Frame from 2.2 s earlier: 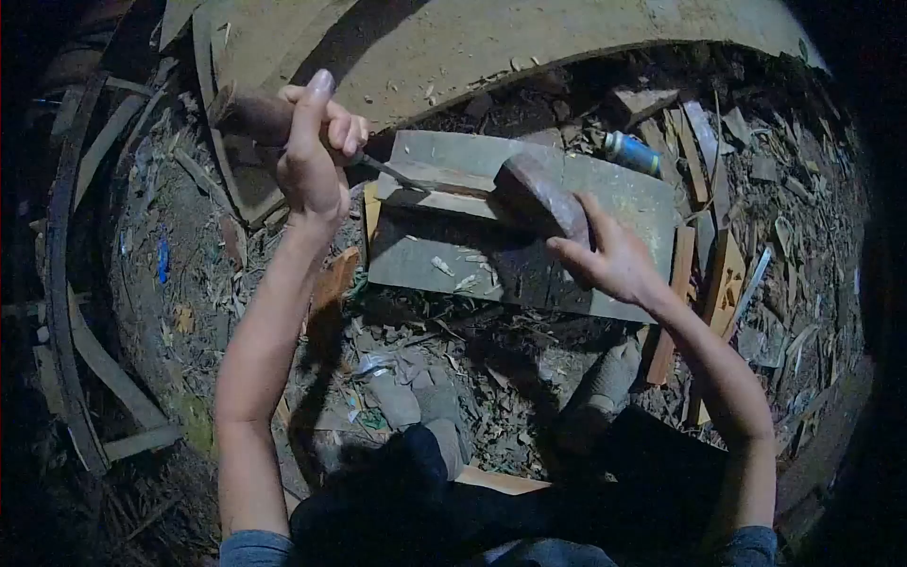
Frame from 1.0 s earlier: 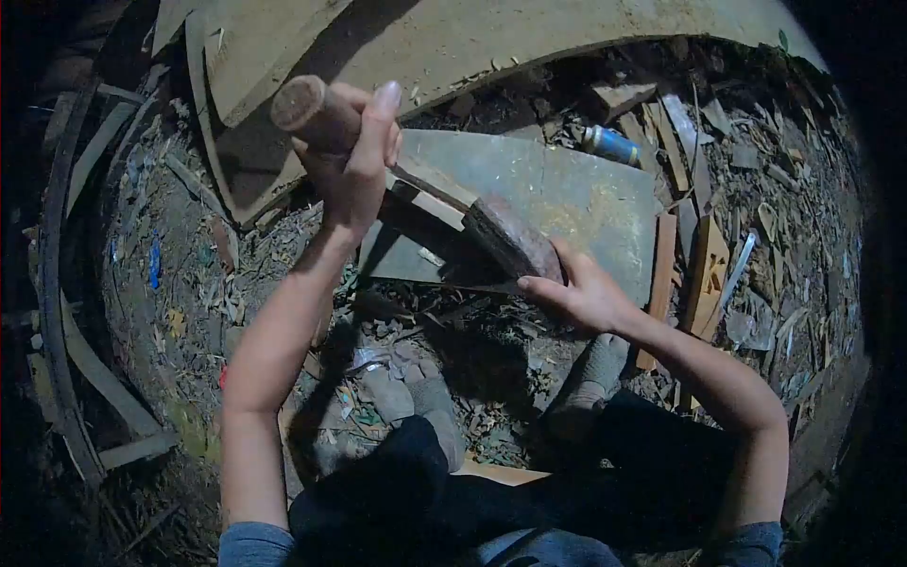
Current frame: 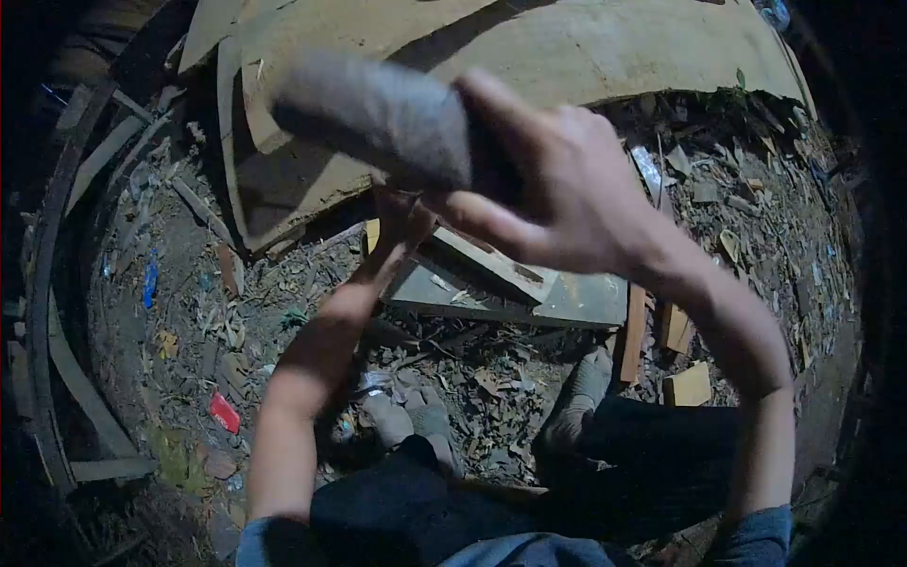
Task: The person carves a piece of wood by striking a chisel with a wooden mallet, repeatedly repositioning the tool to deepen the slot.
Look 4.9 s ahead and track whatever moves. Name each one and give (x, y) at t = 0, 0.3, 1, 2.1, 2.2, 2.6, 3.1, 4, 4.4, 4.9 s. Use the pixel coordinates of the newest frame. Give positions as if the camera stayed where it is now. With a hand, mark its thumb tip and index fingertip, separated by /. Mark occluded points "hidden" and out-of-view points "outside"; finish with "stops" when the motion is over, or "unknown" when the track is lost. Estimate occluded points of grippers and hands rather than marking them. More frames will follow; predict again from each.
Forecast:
wooden-handled chisel: hidden hidden (378, 203) (393, 168) (394, 179) (391, 176) (388, 173) (407, 144) (435, 145) (439, 141)
dark wooden block mallet: (404, 130) (410, 124) (505, 259) (505, 258) (505, 257) (411, 115) (466, 142) (510, 240) stops
left hand: (440, 177)/(431, 181) (442, 178)/(432, 174) (390, 175)/(383, 186) (433, 142)/(418, 161) (432, 150)/(417, 169) (443, 165)/(428, 169) (434, 182)/(417, 177) (368, 110)/(414, 101) (467, 142)/(456, 140) (484, 133)/(465, 140)
right hand: (460, 213)/(474, 134) (457, 219)/(490, 117) (527, 295)/(540, 253) (523, 292)/(537, 252) (521, 290)/(537, 248) (467, 202)/(487, 99) (474, 213)/(497, 155) (537, 271)/(543, 229) stops

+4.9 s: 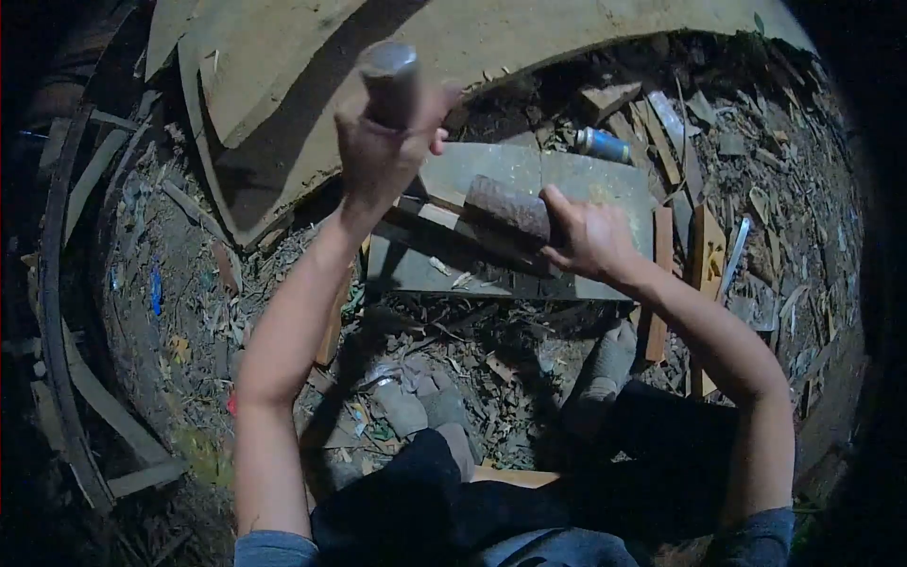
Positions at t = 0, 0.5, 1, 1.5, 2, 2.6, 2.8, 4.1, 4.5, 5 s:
wooden-handled chisel: (394, 111) (401, 107) (418, 110) (415, 95) (315, 143) (331, 146) (339, 134) (384, 173) (345, 203) (356, 140)
dark wooden block mallet: (514, 213) outside (532, 31) (521, 242) (522, 247) (522, 248) (520, 250) (336, 132) (527, 197) (515, 219)
left hand: (453, 91)/(431, 103) (461, 98)/(445, 114) (472, 110)/(448, 128) (477, 91)/(457, 104) (231, 93)/(260, 106) (372, 91)/(353, 108) (374, 76)/(360, 106) (438, 152)/(405, 127) (384, 154)/(377, 171) (357, 85)/(350, 112)
right hand: (551, 249)/(553, 200) (547, 43)/outside (537, 89)/outside (541, 277)/(560, 220) (544, 291)/(560, 238) (545, 292)/(558, 236) (546, 294)/(557, 235) (441, 250)/(427, 38) (534, 247)/(553, 197) (519, 252)/(539, 221)

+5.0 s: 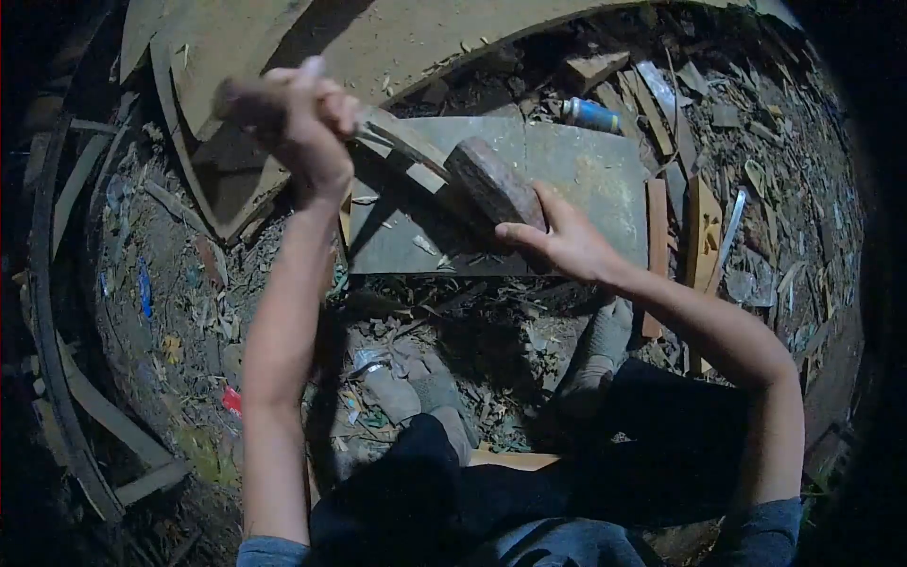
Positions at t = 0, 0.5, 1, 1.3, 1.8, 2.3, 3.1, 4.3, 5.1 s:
wooden-handled chisel: (319, 119) (310, 104) (379, 62) (392, 64) (373, 124) (317, 147) (309, 64) (332, 113) (267, 111)
dark wooden block mallet: (499, 193) (494, 196) (499, 191) outside (368, 75) (480, 156) (489, 190) (252, 34) (490, 197)
left hand: (316, 60)/(311, 90) (327, 50)/(323, 80) (429, 42)/(413, 54) (439, 52)/(423, 77) (417, 103)/(412, 92) (349, 98)/(335, 118) (350, 22)/(338, 49) (371, 61)/(369, 66) (218, 66)/(237, 87)
right hand: (504, 228)/(524, 195) (499, 233)/(524, 195) (503, 225)/(517, 194) (557, 29)/(559, 8) (467, 160)/(466, 41) (486, 203)/(509, 157) (506, 228)/(532, 190) (334, 100)/outside (511, 239)/(532, 191)

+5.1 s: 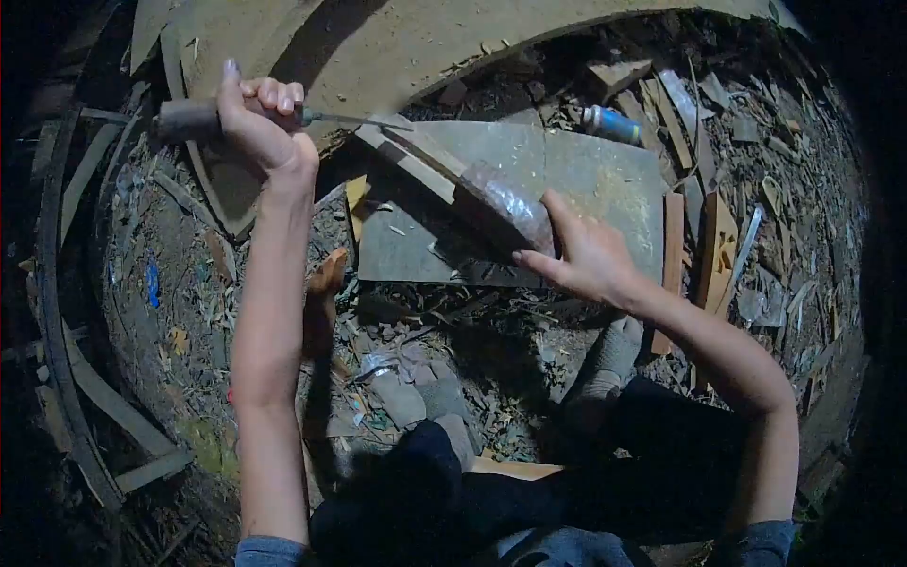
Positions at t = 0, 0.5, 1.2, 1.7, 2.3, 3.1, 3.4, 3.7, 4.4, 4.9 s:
wooden-handled chisel: (276, 115) (328, 89) (372, 76) (363, 115) (312, 166) (325, 118) (360, 95) (379, 82) (356, 132) (311, 164)
dark wooden block mallet: (507, 210) (507, 216) outside (316, 43) (510, 205) (505, 220) (506, 218) (545, 128) (256, 44) (512, 208)
left hand: (224, 67)/(244, 89) (368, 42)/(357, 73) (418, 54)/(414, 77) (420, 70)/(414, 68) (333, 110)/(323, 128) (333, 56)/(324, 84) (419, 49)/(400, 74) (426, 51)/(407, 66) (404, 99)/(389, 115) (320, 97)/(323, 126)
right hand: (527, 255)/(551, 205) (527, 260)/(552, 214) (508, 32)/outside (420, 135)/(422, 4) (510, 236)/(534, 192) (517, 262)/(544, 210) (516, 265)/(542, 214) (534, 174)/(551, 123) (368, 181)/outside (514, 245)/(540, 205)

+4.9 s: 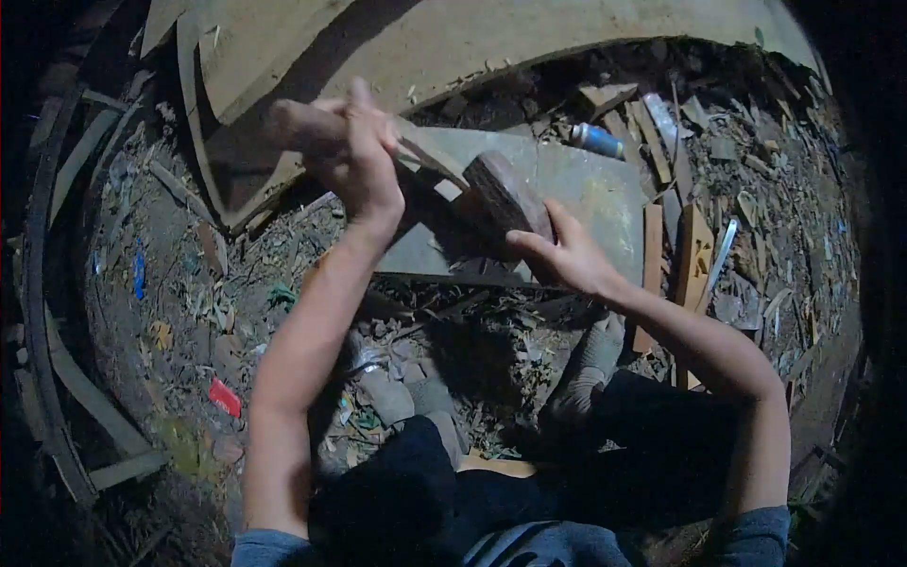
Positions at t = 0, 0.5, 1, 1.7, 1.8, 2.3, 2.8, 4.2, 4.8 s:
wooden-handled chisel: (347, 142) (366, 106) (423, 84) (420, 108) (419, 106) (355, 137) (341, 131) (448, 86) (385, 145)
dark wooden block mallet: (510, 206) (515, 205) (514, 206) (439, 37) outside (522, 111) (516, 203) (489, 22) (546, 121)
left hand: (366, 84)/(360, 111) (360, 39)/(359, 75) (472, 58)/(454, 75) (471, 84)/(443, 103) (465, 89)/(448, 104) (375, 85)/(371, 107) (307, 66)/(321, 101) (495, 83)/(478, 93) (428, 110)/(411, 126)
right hand: (513, 236)/(533, 206) (524, 232)/(525, 215) (522, 234)/(528, 214) (519, 125)/(534, 6) (498, 126)/outside (525, 148)/(532, 136) (520, 227)/(533, 211) (541, 97)/(555, 10) (548, 152)/(554, 143)

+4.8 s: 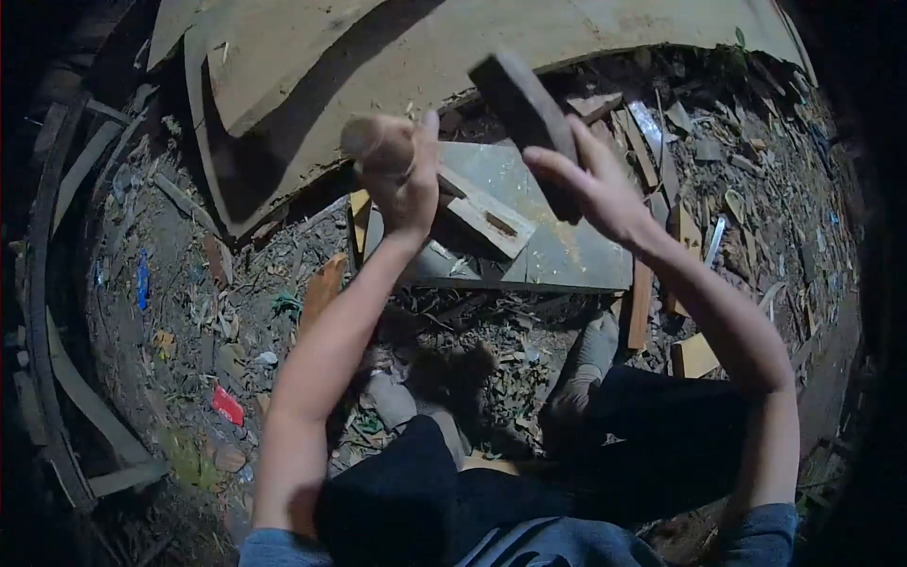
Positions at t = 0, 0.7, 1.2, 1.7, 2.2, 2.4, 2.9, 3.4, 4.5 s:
wooden-handled chisel: (390, 153) (369, 135) (439, 115) (453, 123) (392, 165) (363, 172) (348, 95) (373, 94) (403, 104)
dark wooden block mallet: (530, 128) (508, 212) (510, 214) (457, 56) (514, 138) (499, 220) (499, 220) (498, 219) (435, 4)
left hand: (426, 122)/(412, 136) (363, 81)/(361, 107) (482, 94)/(465, 110) (496, 104)/(470, 111) (431, 132)/(423, 151) (365, 130)/(363, 150) (370, 53)/(365, 79) (401, 54)/(394, 75) (428, 97)/(416, 95)
right hand: (531, 154)/(539, 148) (517, 241)/(536, 206) (517, 240)/(531, 211) (523, 127)/(520, 43) (517, 175)/(536, 158) (506, 250)/(528, 221) (509, 253)/(528, 222) (509, 253)/(526, 217) (434, 76)/(451, 4)

